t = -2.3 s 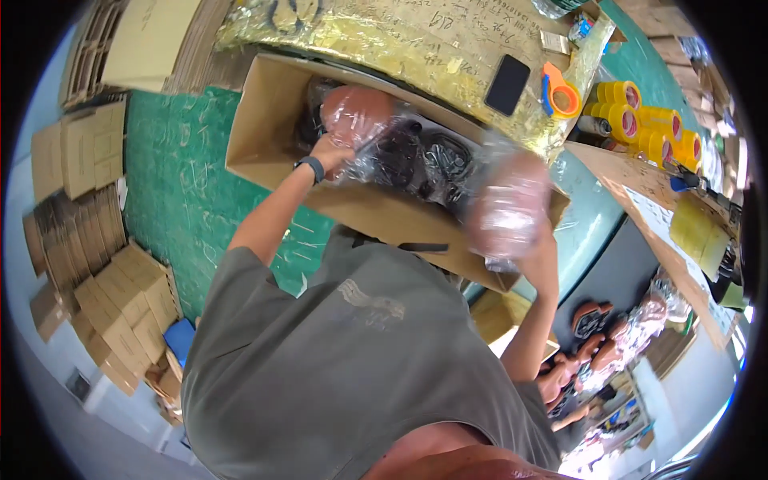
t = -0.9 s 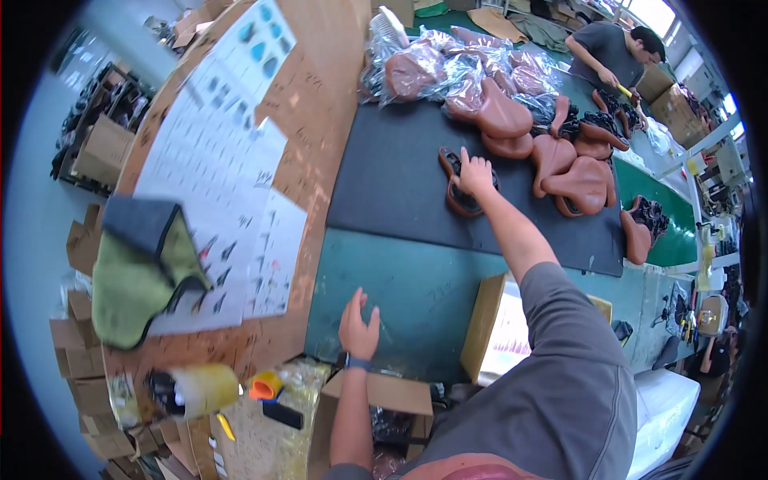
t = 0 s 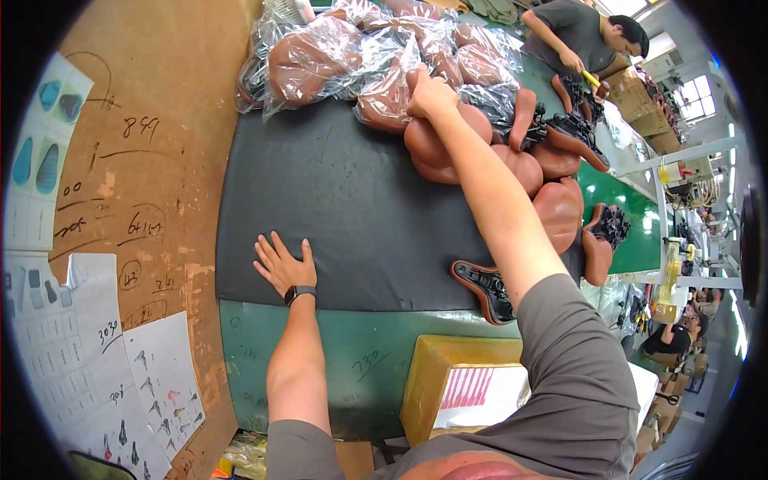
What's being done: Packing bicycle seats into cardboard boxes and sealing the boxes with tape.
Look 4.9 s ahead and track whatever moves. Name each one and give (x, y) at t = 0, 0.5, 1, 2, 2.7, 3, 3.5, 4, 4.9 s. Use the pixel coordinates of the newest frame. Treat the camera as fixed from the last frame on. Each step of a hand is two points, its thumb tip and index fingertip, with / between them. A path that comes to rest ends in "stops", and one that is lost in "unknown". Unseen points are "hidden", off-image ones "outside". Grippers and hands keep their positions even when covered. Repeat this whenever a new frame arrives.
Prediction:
unwrapped brown seat: (446, 126) (466, 268) stops
unwrapped brown seat: (438, 166) (443, 149) (454, 200) (447, 208) stops
plastic-wrapped brown seat: (487, 103) (487, 103) (487, 103) (347, 265) (328, 373) stops
plastic-wrapped brown seat: (386, 96) (386, 96) (386, 96) (338, 114) (234, 245) stops
plastic-wrapped brown seat: (310, 62) (310, 62) (310, 62) (310, 62) (277, 88) (284, 216) (315, 247) stops
plastic-wrapped brown seat: (252, 78) (252, 78) (252, 78) (252, 78) (252, 78) (252, 78) (271, 147) (295, 163) (295, 163)
plastic-wrapped brown seat: hidden hidden hidden hidden (293, 50) (293, 50) (293, 50) (325, 46) (314, 251)
left hand: (303, 242)/(271, 232) (303, 240)/(271, 230) (299, 246)/(269, 236) (264, 199)/(253, 173) (254, 198)/(243, 180) (243, 194)/(237, 179) (239, 197)/(235, 183) (244, 193)/(240, 179) (245, 194)/(243, 180)
right hand: (409, 104)/(430, 65) (429, 152)/(436, 116) (463, 148)/(463, 144) (390, 131)/(365, 80) (330, 107)/(329, 82) (307, 149)/(298, 133) (294, 193)/(286, 173) (339, 71)/(339, 35) (282, 71)/(289, 32)

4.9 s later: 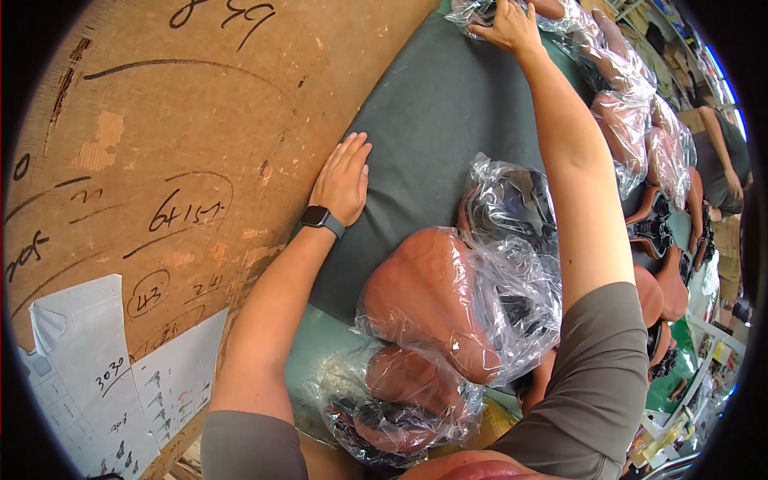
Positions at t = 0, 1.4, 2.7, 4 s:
plastic-wrapped brown seat: (482, 14) (452, 77) stops
plastic-wrapped brown seat: hidden (559, 162) (549, 291) (549, 291)
plastic-wrapped brown seat: hidden (582, 13) (575, 14) (512, 221)
plastic-wrapped brown seat: hidden (632, 55) (632, 55) (619, 69)
right hand: (476, 31)/outside (571, 143)/(562, 143) (563, 8)/(557, 5) (586, 91)/(587, 93)

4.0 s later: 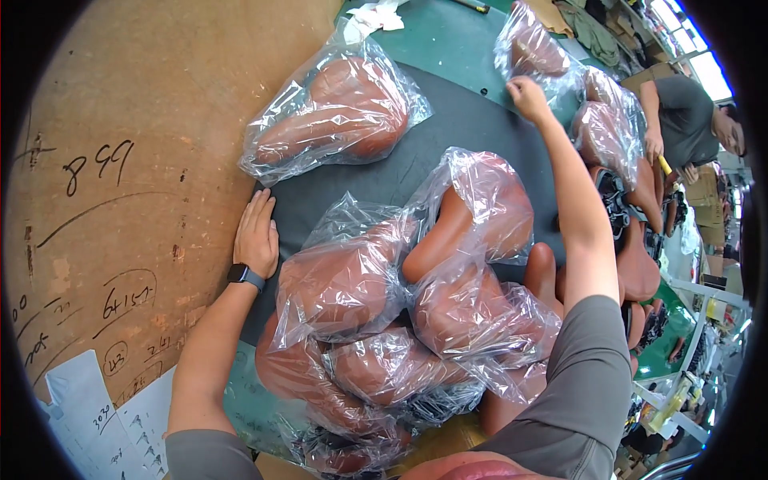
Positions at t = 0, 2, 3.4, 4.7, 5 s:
plastic-wrapped brown seat: (358, 408) (358, 408) outside (286, 479) (283, 466)
plastic-wrapped brown seat: (474, 314) (474, 314) (438, 417) outside (311, 476)
plastic-wrapped brown seat: (534, 50) (307, 198) hidden hidden hidden
plastic-wrapped brown seat: (606, 134) (399, 176) hidden hidden hidden
right hand: (503, 83)/(506, 84) (428, 225)/(466, 167) (455, 417)/(443, 397) outside (295, 473)/(296, 470)

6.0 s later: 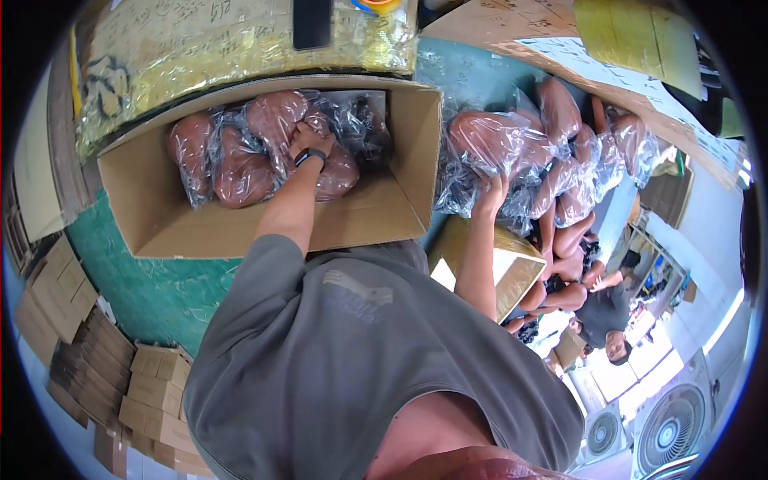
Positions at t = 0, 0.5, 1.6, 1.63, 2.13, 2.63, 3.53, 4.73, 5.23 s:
white foam sheet: hidden hidden hidden hidden (336, 430) (372, 426) (298, 145) stops
plastic-wrapped brown seat: (456, 188) (456, 188) (456, 188) (456, 188) (456, 188) (456, 188) (450, 151) (167, 192) (182, 164)
plastic-wrapped brown seat: (515, 183) (515, 183) (515, 183) (515, 183) (515, 183) (515, 183) (515, 183) (461, 152) (221, 146)
plastic-wrapped brown seat: (494, 142) (529, 126) (353, 107) (356, 109) (356, 109) (356, 109) hidden hidden hidden
plastic-wrapped brown seat: (331, 162) (351, 156) (277, 211) (322, 206) hidden hidden hidden hidden hidden
left hand: (335, 133)/(309, 126) (348, 131)/(323, 124) (280, 209)/(292, 184) (289, 213)/(304, 190) (384, 356)/(402, 357) (367, 398)/(385, 382) (156, 160)/(133, 155) (144, 218)/(139, 201) (165, 157)/(164, 142)
right hand: (484, 171)/(500, 167) (490, 152)/(525, 150) (358, 255)/(381, 241) (376, 289)/(397, 282) (330, 411)/(332, 411) (371, 439)/(367, 435) (450, 152)/(478, 140) (437, 217)/(452, 183) (223, 195)/(220, 182)

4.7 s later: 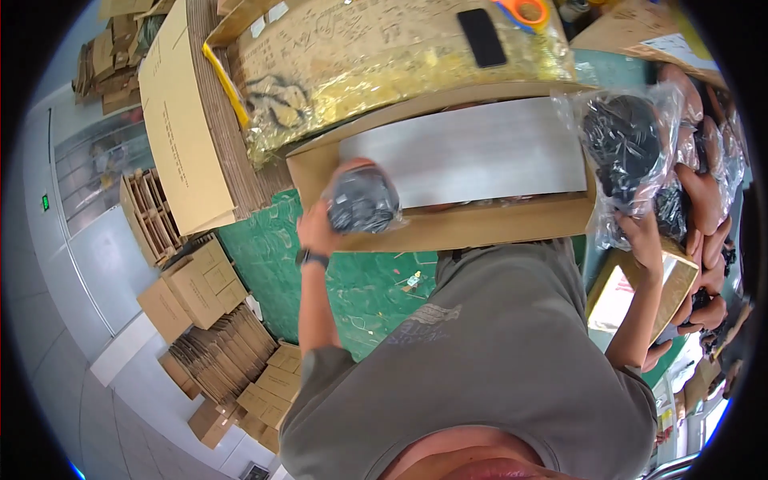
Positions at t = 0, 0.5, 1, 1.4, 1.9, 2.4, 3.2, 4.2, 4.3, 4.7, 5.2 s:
plastic-wrapped brown seat: (362, 198) (368, 177) (362, 179) (362, 179) (362, 179) (362, 179) (362, 179) (362, 179) (362, 179) hidden hidden
plastic-wrapped brown seat: (624, 150) (398, 163) (406, 159) (398, 162) stops
plastic-wrapped brown seat: (672, 210) (672, 210) (672, 210) (672, 210) (672, 210) (672, 210) (657, 193) (548, 159) (548, 159) hidden hidden
plastic-wrapped brown seat: (679, 90) (679, 90) (686, 98) (649, 108) (418, 181) (451, 180) (457, 175) stops
plastic-wrapped brown seat: hidden hidden (705, 163) (705, 163) (677, 123) (536, 153) (498, 135) stops
left hand: (340, 220)/(335, 204) (350, 170)/(347, 157) (502, 172)/(481, 137) (637, 147)/(628, 127) (466, 225)/(459, 206) (447, 155)/(454, 152) (505, 217)/(495, 186) (314, 222)/(296, 222) (300, 209)/(304, 209) unknown
right hand: (620, 209)/(626, 177) (416, 204)/(411, 192) (658, 94)/(687, 110) (667, 173)/(679, 156) (672, 146)/(683, 142) (564, 189)/(561, 175) (666, 209)/(671, 199) (589, 137)/(590, 119) (633, 125)/(634, 119) (538, 136)/(568, 117) (533, 166)/(545, 118)

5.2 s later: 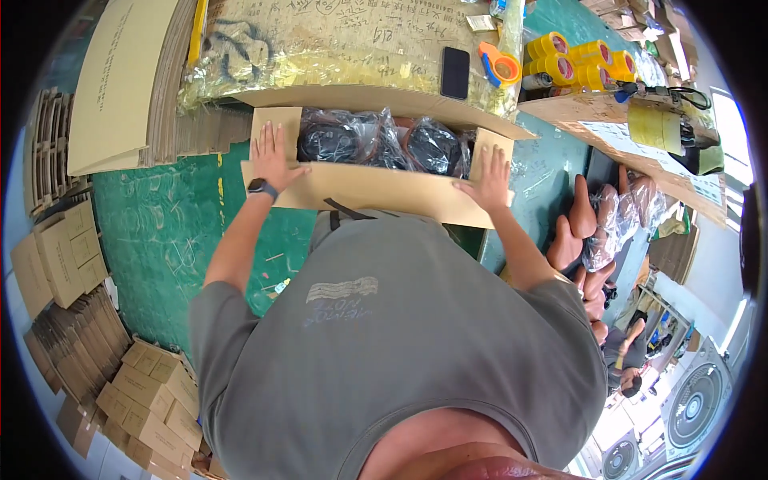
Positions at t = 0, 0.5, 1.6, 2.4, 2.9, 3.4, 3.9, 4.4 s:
long cardboard box: (378, 156) (376, 157) (387, 167) (369, 215) (359, 188) (353, 173) (284, 182) (284, 182)
orange and blue tape dispenser: (499, 66) (499, 66) (499, 66) (393, 153) (379, 256) (362, 248) (299, 234) (262, 195)
left hand: (311, 173)/(290, 130) (390, 202)/(398, 173) (362, 179)/(376, 125) (369, 232)/(373, 184) (370, 186)/(371, 134) (362, 177)/(353, 145) (275, 199)/(292, 188) (173, 180)/(177, 160)
right hand: (456, 187)/(480, 152) (439, 106)/(440, 73) (446, 115)/(453, 102) (379, 134)/(385, 136) (374, 245)/(388, 239) (356, 233)/(364, 229) (306, 256)/(304, 229) (275, 208)/(259, 190)

